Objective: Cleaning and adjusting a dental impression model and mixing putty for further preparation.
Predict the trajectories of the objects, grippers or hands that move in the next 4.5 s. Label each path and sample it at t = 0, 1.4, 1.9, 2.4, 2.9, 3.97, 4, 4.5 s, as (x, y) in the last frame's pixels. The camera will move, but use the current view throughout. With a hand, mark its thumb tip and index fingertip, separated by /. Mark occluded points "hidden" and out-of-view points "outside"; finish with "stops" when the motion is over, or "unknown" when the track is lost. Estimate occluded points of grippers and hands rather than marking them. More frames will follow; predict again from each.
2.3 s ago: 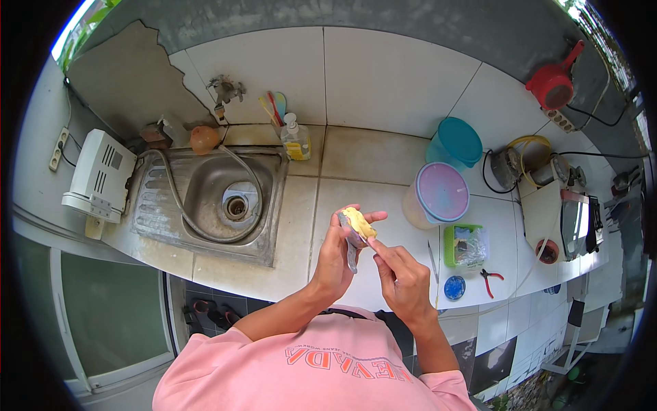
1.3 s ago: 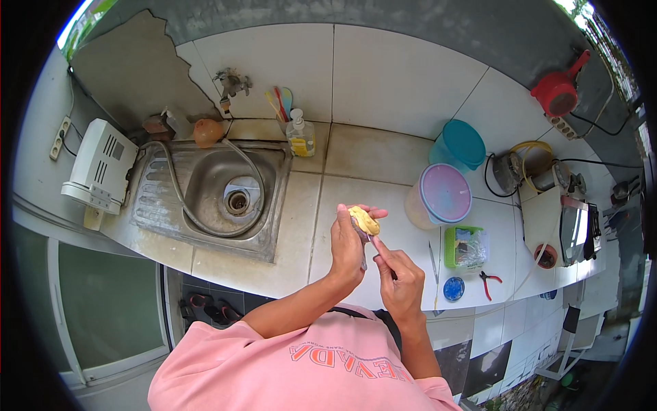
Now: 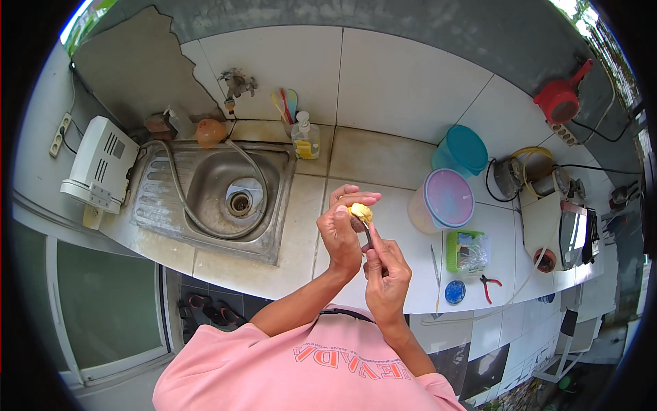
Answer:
yellow dental cast: (361, 213) (380, 220) (384, 224) (388, 221) (387, 219) (382, 220) stops
metal impression tray with purple putty: (356, 224) (373, 226) (377, 231) (382, 228) (380, 228) (375, 228) stops
knife with brown handle: (370, 239) (402, 250) (402, 262) (403, 260) (411, 249) (405, 258) stops
left hand: (344, 204)/(372, 203) (363, 205)/(374, 206) (367, 208)/(381, 216) (372, 208)/(383, 211) (377, 208)/(379, 203) (363, 209)/(377, 211) stops
right hand: (368, 251)/(370, 226) (400, 261)/(404, 240) (395, 259)/(397, 242) (396, 261)/(400, 241) (411, 262)/(403, 237) (399, 261)/(399, 242) stops

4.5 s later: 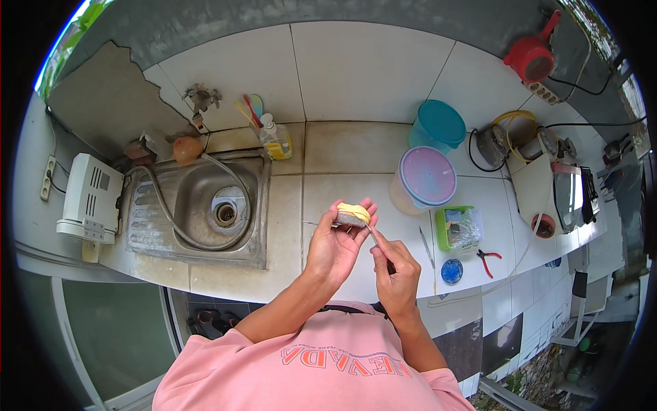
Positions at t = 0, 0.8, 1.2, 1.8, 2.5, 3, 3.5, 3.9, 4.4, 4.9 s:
yellow dental cast: (354, 211) (357, 209) (356, 206) (353, 208) (338, 205) (341, 210) (343, 204) (339, 200) (348, 207) (349, 209)
metal impression tray with purple putty: (348, 220) (350, 220) (351, 217) (350, 218) (336, 221) (338, 222) (330, 219) (333, 216) (344, 226) (346, 226)
knife with brown handle: (382, 249) (385, 234) (383, 232) (393, 252) (360, 223) (359, 223) (361, 223) (368, 223) (363, 226) (365, 229)
left hand: (336, 205)/(346, 202) (340, 201)/(348, 192) (338, 197)/(346, 189) (337, 199)/(339, 190) (322, 202)/(331, 187) (329, 210)/(331, 195) (329, 213)/(331, 187) (333, 218)/(323, 178) (315, 193)/(347, 194) (317, 198)/(347, 197)
right hand: (375, 250)/(375, 229) (387, 247)/(376, 223) (386, 245)/(379, 221) (396, 263)/(389, 243) (371, 229)/(370, 223) (361, 229)/(364, 227) (363, 227)/(365, 228) (374, 235)/(372, 222) (369, 235)/(367, 221) (370, 234)/(367, 223)

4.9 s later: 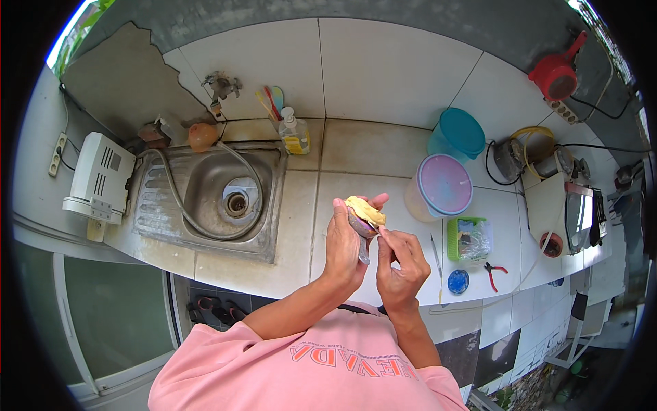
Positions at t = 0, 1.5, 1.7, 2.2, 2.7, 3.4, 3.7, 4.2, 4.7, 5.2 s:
yellow dental cast: (365, 212) (370, 211) (373, 209) (371, 210) (372, 209) (396, 214) (406, 225) (407, 236) (423, 243) (385, 257)
metal impression tray with purple putty: (361, 229) (361, 230) (365, 229) (363, 226) (363, 225) (363, 232) (346, 234) (339, 245) (334, 252) (320, 252)
knife with brown handle: (380, 233) (376, 241) (379, 242) (375, 229) (412, 259) (421, 238) (424, 251) (422, 259) (416, 289) (402, 271)
left hand: (334, 198)/(365, 199) (342, 193)/(377, 192) (344, 194)/(379, 192) (344, 191)/(382, 198) (346, 191)/(379, 192) (349, 192)/(385, 201) (332, 196)/(366, 210) (320, 214)/(352, 221) (298, 219)/(357, 213) (298, 229)/(329, 235)
right hand: (384, 238)/(383, 228) (376, 250)/(378, 231) (378, 250)/(382, 231) (380, 248)/(379, 229) (379, 248)/(395, 222) (394, 236)/(401, 214) (415, 235)/(402, 227) (424, 250)/(401, 239) (439, 250)/(419, 245) (395, 258)/(391, 255)

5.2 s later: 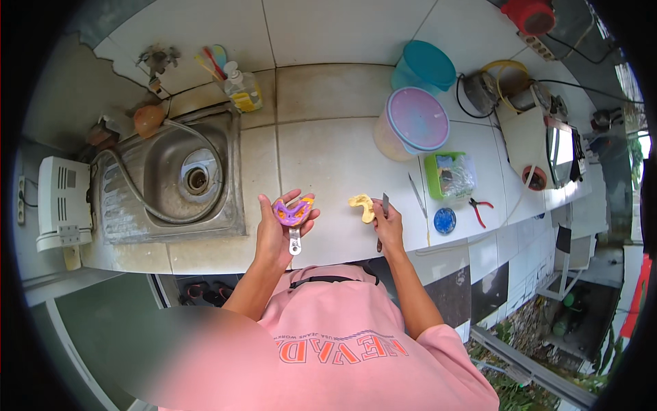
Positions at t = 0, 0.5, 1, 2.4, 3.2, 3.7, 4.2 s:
yellow dental cast: (363, 206) (369, 207) (363, 211) (377, 226) (387, 241) (384, 238) (384, 236)
metal impression tray with purple putty: (293, 214) (315, 227) (321, 222) (327, 213) stops
knife with brown handle: (384, 218) (388, 218) (394, 209) (397, 196) stops
left hand: (264, 193)/(300, 192) (312, 223)/(313, 212) (315, 218)/(310, 206) (372, 232)/(378, 208) (374, 256)/(382, 224) (374, 252)/(374, 225) (365, 242)/(371, 221)
right hand: (375, 205)/(369, 202) (379, 215)/(378, 211) (392, 215)/(395, 200) (396, 233)/(398, 209) (402, 244)/(404, 217) (402, 242)/(404, 214) (403, 248)/(410, 217)

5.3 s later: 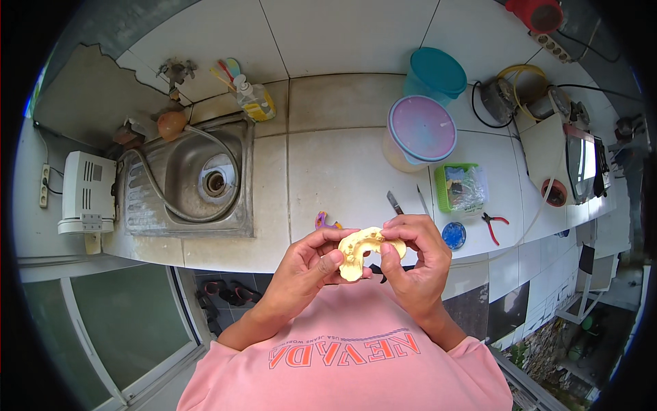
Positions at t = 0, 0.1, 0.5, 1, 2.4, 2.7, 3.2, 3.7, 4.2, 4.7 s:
yellow dental cast: (365, 244) (364, 243) (359, 244) (357, 237) (349, 267) (344, 261) (334, 253) (336, 259) (342, 263) (351, 259)
left hand: (343, 249)/(354, 233) (342, 248)/(354, 233) (344, 249)/(351, 234) (330, 238)/(342, 229) (341, 279)/(345, 269) (343, 280)/(343, 268) (335, 280)/(335, 255) (335, 288)/(334, 256) (341, 290)/(339, 256) (338, 266)/(340, 252)
right hand: (385, 244)/(389, 232) (384, 242)/(388, 231) (384, 238)/(387, 234) (415, 230)/(419, 226) (364, 277)/(366, 262) (361, 272)/(363, 254) (359, 268)/(361, 243) (362, 274)/(365, 247) (369, 274)/(374, 248) (358, 269)/(359, 245)

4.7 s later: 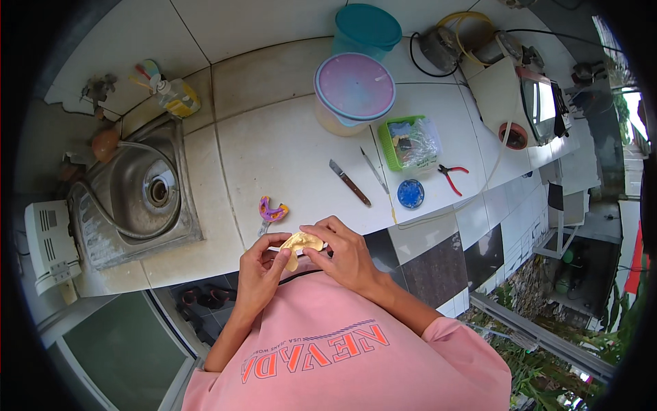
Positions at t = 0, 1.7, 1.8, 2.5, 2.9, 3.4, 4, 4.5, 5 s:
yellow dental cast: (299, 245) (304, 235) (303, 235) (299, 236) (299, 235) (318, 201) (315, 207) stops
round lilac container lid: (355, 86) (355, 86) (355, 86) (355, 86) (355, 86) (355, 86) (355, 86) (356, 72) (376, 23)
left hand: (290, 253)/(289, 237) (312, 251)/(295, 207) (313, 251)/(295, 207) (313, 249)/(291, 209) (312, 246)/(293, 210) (317, 242)/(307, 212) (316, 180)/(313, 162) (333, 111)/(315, 96) (252, 80)/(250, 76)
right hand: (312, 251)/(307, 226) (330, 255)/(332, 232) (329, 256)/(331, 234) (325, 253)/(323, 239) (325, 251)/(323, 239) (326, 214)/(327, 210) (353, 135)/(351, 105) (367, 95)/(365, 83) (386, 35)/(385, 23)

